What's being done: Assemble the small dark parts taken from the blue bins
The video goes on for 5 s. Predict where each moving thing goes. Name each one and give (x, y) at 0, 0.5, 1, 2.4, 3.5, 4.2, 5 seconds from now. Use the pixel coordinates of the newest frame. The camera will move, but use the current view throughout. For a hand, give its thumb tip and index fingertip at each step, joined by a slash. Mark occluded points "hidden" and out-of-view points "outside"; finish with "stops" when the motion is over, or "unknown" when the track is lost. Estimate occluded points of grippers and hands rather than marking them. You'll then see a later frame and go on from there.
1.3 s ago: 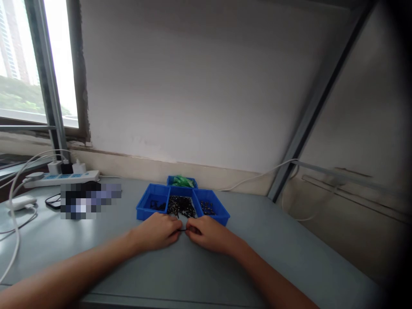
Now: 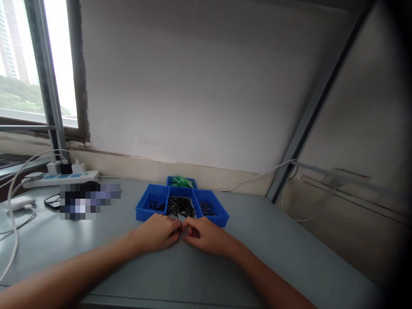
left hand: (177, 234)/(178, 236) (179, 233)/(176, 236) (183, 240)/(182, 242) (176, 225)/(174, 228) (165, 204)/(161, 212) (168, 203)/(163, 210) (177, 232)/(175, 228)
right hand: (186, 239)/(184, 237) (189, 232)/(187, 234) (188, 241)/(185, 242) (191, 236)/(185, 231) (185, 236)/(182, 222) (186, 236)/(181, 224) (187, 236)/(178, 232)

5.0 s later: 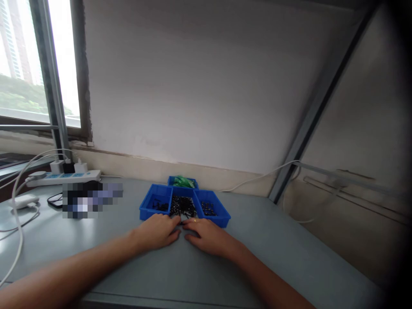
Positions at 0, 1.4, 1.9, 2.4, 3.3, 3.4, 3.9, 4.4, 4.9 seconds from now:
small black screw: (180, 224) (180, 227) (181, 228) stops
left hand: (178, 231)/(176, 228) (176, 231)/(174, 232) (176, 230)/(174, 232) (177, 233)/(177, 233) (176, 233)/(177, 232) (177, 232)/(177, 232) (178, 234)/(177, 233) (183, 237)/(181, 238) (178, 235)/(176, 235)
right hand: (188, 236)/(179, 231) (192, 235)/(189, 236) (191, 234)/(188, 236) (189, 234)/(185, 233) (189, 233)/(183, 229) (189, 232)/(183, 229) (189, 230)/(187, 236) (188, 234)/(187, 239) (188, 232)/(190, 236)

